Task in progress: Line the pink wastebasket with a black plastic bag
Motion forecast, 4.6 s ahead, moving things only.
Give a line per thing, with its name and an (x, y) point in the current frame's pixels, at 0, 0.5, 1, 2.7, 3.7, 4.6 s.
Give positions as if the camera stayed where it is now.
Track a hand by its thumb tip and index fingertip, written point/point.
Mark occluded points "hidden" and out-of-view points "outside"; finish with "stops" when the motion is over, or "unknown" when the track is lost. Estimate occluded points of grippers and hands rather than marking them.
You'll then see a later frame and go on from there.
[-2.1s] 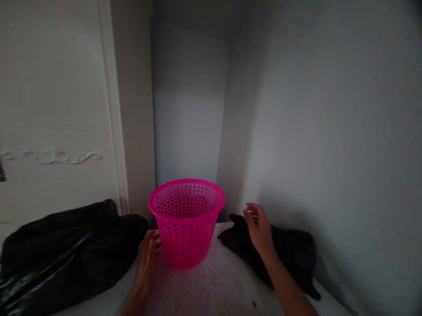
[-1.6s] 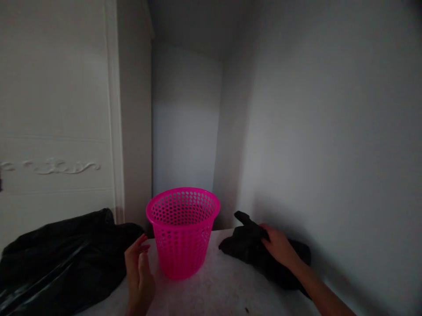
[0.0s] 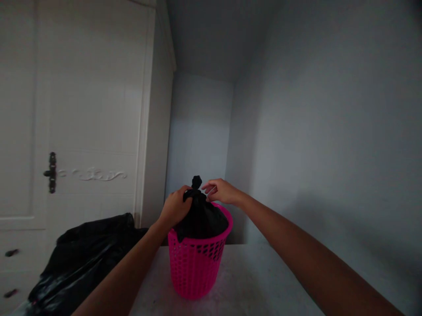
small black plastic bag: (201, 218) (201, 218) (198, 218) (197, 227) (203, 241) (200, 229)
left hand: (188, 197)/(193, 191) (178, 201)/(184, 200) (177, 205)/(181, 205) unknown
right hand: (206, 201)/(202, 191) (219, 200)/(224, 205) (215, 204)/(212, 210) (240, 224)/(235, 215) (232, 237)/(214, 222) (232, 217)/(222, 208)

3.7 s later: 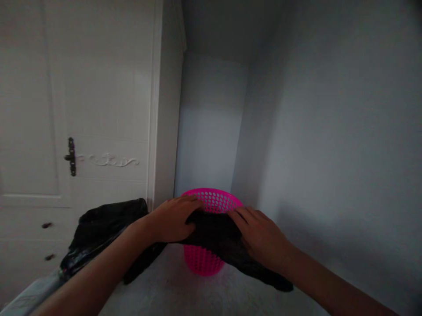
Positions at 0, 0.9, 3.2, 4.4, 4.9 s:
pink perforated wastebasket: (206, 235) (206, 235) (208, 249) stops
small black plastic bag: (216, 236) (210, 221) (208, 242) stops
left hand: (188, 220)/(202, 213) (189, 200)/(187, 193) (184, 240)/(182, 236) (185, 246)/(184, 241) (183, 244)/(181, 242)
right hand: (245, 232)/(226, 215) (243, 211)/(232, 202) (237, 243)/(237, 237) (237, 243)/(236, 239) (238, 240)/(235, 240)

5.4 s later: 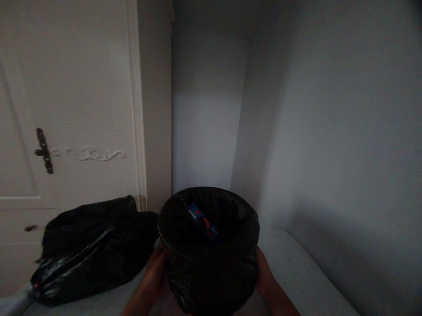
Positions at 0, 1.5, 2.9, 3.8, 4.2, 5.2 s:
pink perforated wastebasket: (209, 255) (209, 255) (210, 257) (196, 277) stops
small black plastic bag: (209, 246) (209, 246) (211, 246) (213, 244) (209, 242) (202, 227)
left hand: (175, 245)/(176, 240) (177, 245)/(176, 238) (171, 238)/(167, 231) (161, 242)/(161, 224) (160, 241)/(164, 223) (152, 231)/(166, 207)
right hand: (243, 237)/(236, 235) (243, 237)/(233, 239) (248, 236)/(242, 241) (273, 232)/(261, 217) (260, 235)/(261, 213) (255, 224)/(245, 210)

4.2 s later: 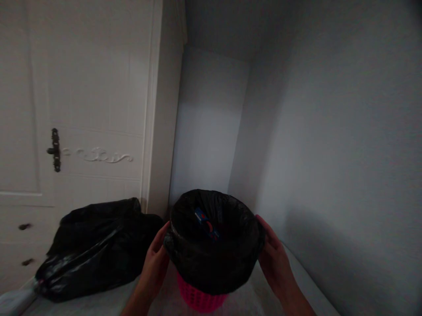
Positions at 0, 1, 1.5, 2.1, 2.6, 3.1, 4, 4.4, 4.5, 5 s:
small black plastic bag: (214, 241) (211, 226) (210, 227) (210, 223) (210, 213) (208, 204) (207, 209) (211, 214) (212, 212) (220, 216)
left hand: (171, 238)/(171, 223) (171, 226)/(177, 207) (182, 218)/(175, 223) (182, 202)/(181, 199) (196, 176)/(188, 170) (185, 171)/(174, 146) (185, 185)/(182, 177) (193, 185)/(198, 185) (199, 183)/(206, 189) (231, 200)/(226, 186)
right hand: (258, 235)/(258, 218) (255, 224)/(245, 213) (244, 232)/(238, 212) (248, 209)/(237, 205) (245, 177)/(232, 188) (250, 165)/(245, 168) (250, 179)/(247, 179) (256, 166)/(241, 178) (251, 164)/(237, 177) (230, 171)/(222, 173)

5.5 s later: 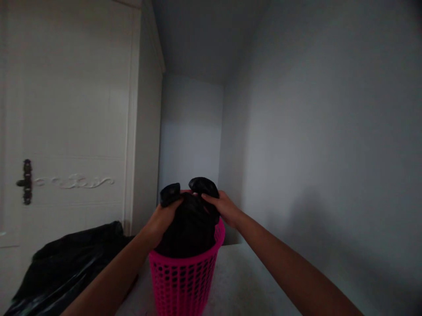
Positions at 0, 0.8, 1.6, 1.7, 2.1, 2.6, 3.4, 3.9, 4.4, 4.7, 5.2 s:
small black plastic bag: (189, 225) (192, 227) (192, 232) (193, 232) (186, 231) (188, 228) (188, 230) (186, 230) stops
left hand: (189, 198)/(190, 195) (185, 219)/(196, 207) (166, 242)/(180, 223) (165, 239)/(180, 226) (175, 196)/(178, 200) (184, 188)/(180, 187) (196, 190)/(190, 194) unknown
right hand: (199, 195)/(197, 197) (205, 207)/(202, 199) (205, 190)/(207, 198) (205, 190)/(207, 197) (192, 201)/(193, 202) (191, 188)/(195, 190) (188, 190)/(189, 187) (181, 205)/(185, 188) (181, 199)/(185, 189) (187, 192)/(189, 191) (189, 212)/(186, 211)

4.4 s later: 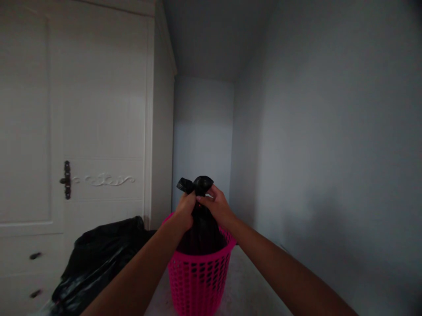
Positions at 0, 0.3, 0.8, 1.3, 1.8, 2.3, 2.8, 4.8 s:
small black plastic bag: (202, 228) (203, 229) (201, 231) (200, 231) (198, 232) (198, 230) (192, 226) (270, 211)
left hand: (204, 189)/(204, 190) (201, 190)/(202, 186) (203, 192)/(203, 201) (201, 189)/(203, 200) (197, 189)/(202, 195) unknown
right hand: (196, 198)/(199, 188) (201, 191)/(202, 190) (204, 211)/(201, 209) (203, 211)/(203, 203) (204, 209)/(193, 197) (207, 198)/(203, 206) (215, 198)/(212, 203) (265, 162)/(259, 163)

